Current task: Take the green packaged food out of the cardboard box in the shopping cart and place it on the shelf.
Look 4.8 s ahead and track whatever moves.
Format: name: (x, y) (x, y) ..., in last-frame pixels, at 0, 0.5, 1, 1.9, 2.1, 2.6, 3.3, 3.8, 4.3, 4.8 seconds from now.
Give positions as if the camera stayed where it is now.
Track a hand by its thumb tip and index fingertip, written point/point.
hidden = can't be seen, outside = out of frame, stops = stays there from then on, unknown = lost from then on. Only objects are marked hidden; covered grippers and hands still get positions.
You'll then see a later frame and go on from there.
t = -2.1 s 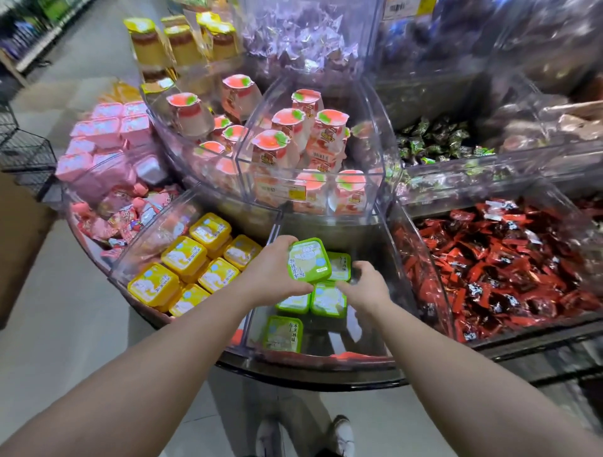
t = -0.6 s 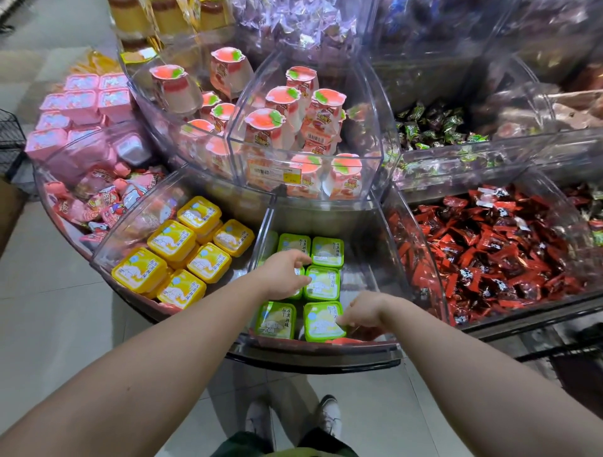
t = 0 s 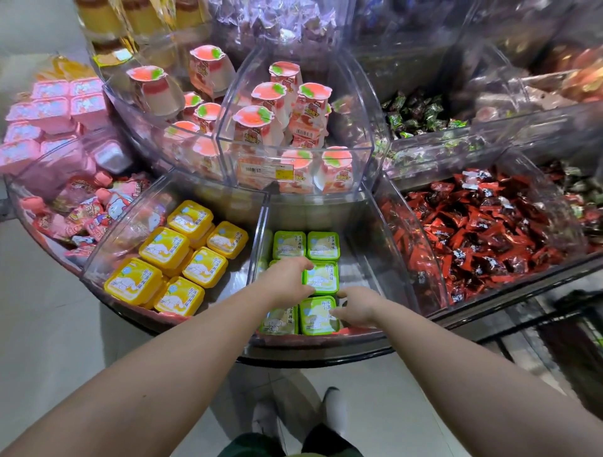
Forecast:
green-lidded food tub: hidden hidden hidden outside outside outside outside outside (314, 294) (240, 255)
green-lidded food tub: hidden hidden hidden outside outside outside outside outside (370, 280) (314, 251)
left hand: (314, 286)/(311, 261) (445, 210)/(431, 188) outside outside outside outside/(593, 353) outside outside (312, 286)/(300, 282) (241, 248)/(226, 253)
right hand: (330, 310)/(334, 303) (451, 240)/(455, 223) outside outside outside outside outside outside (374, 300)/(362, 280) (317, 262)/(313, 251)

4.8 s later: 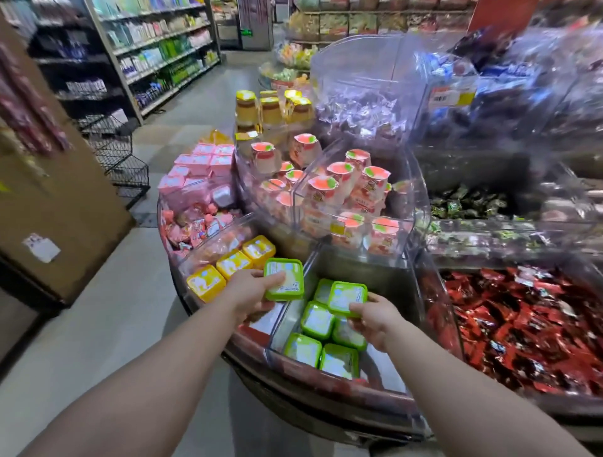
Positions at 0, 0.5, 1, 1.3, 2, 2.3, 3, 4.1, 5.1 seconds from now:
green-lidded food tub: (284, 279) (295, 257) (325, 247) (359, 273) (363, 295) stops
green-lidded food tub: (347, 299) (335, 288) (330, 285) stops
left hand: (286, 274)/(275, 278) (296, 252)/(293, 258) (325, 241)/(323, 246) (357, 273)/(350, 264) (341, 313)/(339, 289) (340, 312)/(339, 288) (465, 330)/(446, 295) outside outside
right hand: (347, 310)/(346, 300) (337, 301)/(347, 292) (356, 261)/(344, 270) (357, 281)/(364, 280) (363, 307)/(378, 295) (369, 313)/(382, 291) (485, 343)/(506, 323) outside outside

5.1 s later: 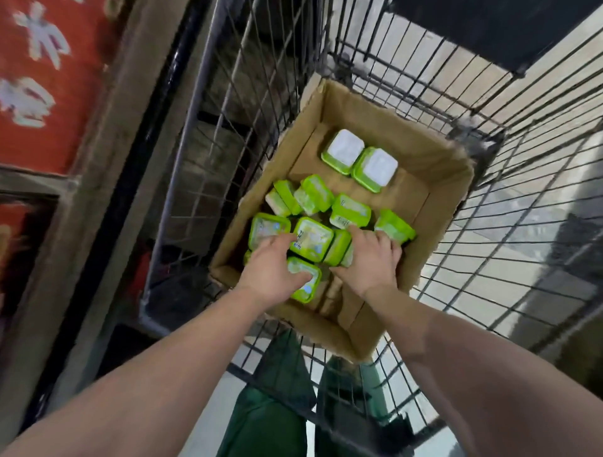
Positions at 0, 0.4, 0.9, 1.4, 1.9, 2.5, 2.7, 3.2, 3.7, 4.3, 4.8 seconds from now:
green-lidded food tub: (337, 247) (336, 258) (290, 265) (297, 261) (187, 341) outside outside outside outside outside outside
green-lidded food tub: (352, 253) (359, 252) (367, 252) (356, 262) (255, 428) hidden hidden outside outside outside outside
left hand: (310, 274)/(293, 233) (330, 297)/(328, 221) (301, 298)/(279, 238) (308, 304)/(284, 232) outside/(162, 332) unknown
right hand: (328, 267)/(348, 226) (326, 289)/(343, 238) (358, 259)/(394, 242) (354, 272)/(370, 255) (278, 415)/(266, 364) unknown

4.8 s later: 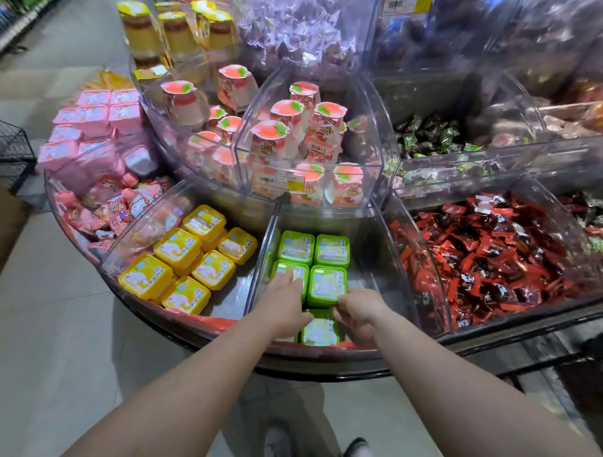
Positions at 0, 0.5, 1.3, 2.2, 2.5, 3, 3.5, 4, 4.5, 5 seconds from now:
left hand: (314, 311)/(300, 279) (334, 290)/(314, 253) outside outside outside outside outside outside outside outside
right hand: (339, 308)/(335, 301) (348, 286)/(363, 268) outside outside outside outside outside outside outside outside

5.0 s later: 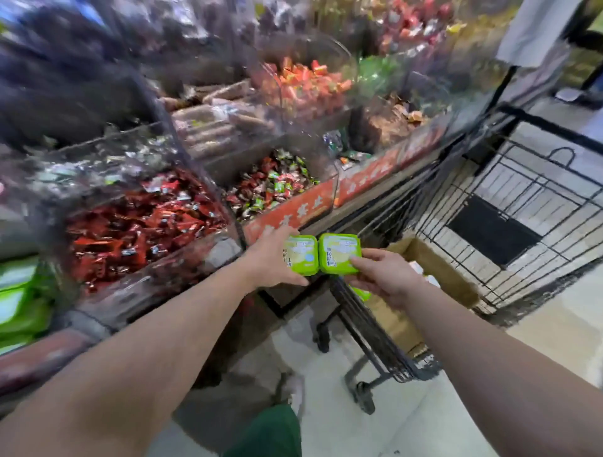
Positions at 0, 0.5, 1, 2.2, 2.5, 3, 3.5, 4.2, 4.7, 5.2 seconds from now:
green-lidded food tub: (300, 254) outside outside outside outside outside outside outside hidden hidden
green-lidded food tub: (339, 253) outside outside outside outside outside outside outside outside hidden
left hand: (307, 284)/(297, 233) outside outside outside outside outside outside outside (127, 225)/(124, 203) (374, 267)/(377, 240)
right hand: (348, 261)/(346, 254) (30, 264)/(25, 259) outside outside outside outside outside outside/(3, 327) (138, 242)/(154, 224) (405, 286)/(418, 275)

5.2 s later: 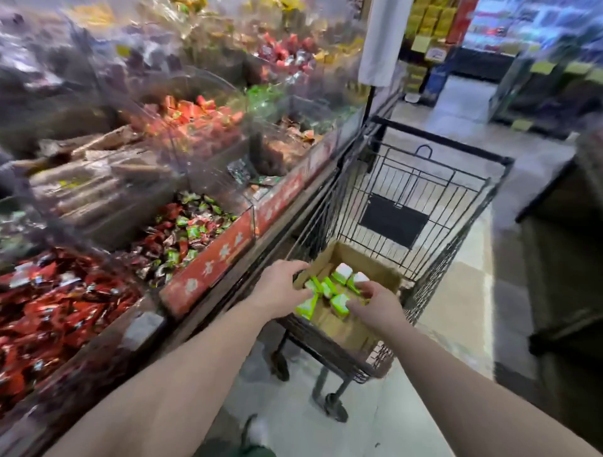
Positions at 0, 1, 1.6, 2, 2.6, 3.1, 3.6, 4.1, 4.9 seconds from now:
green-lidded food tub: (302, 332) (342, 301) (337, 302) (328, 300) (330, 306) (327, 285) (293, 253) outside hidden
green-lidded food tub: (340, 304) (340, 304) (340, 304) (366, 306) (354, 324) (351, 297) (323, 266) (82, 333) outside
left hand: (312, 293)/(307, 265) (329, 307)/(320, 290) (342, 297)/(328, 295) (331, 299)/(322, 299) (332, 304)/(322, 303) (330, 284)/(321, 284) (295, 258)/(296, 258) outside outside
right hand: (343, 301)/(351, 285) (332, 309)/(352, 300) (336, 313)/(341, 300) (354, 309)/(368, 291) (358, 326)/(360, 305) (345, 298)/(357, 284) (319, 285)/(322, 250) (28, 368)/(47, 304) outside

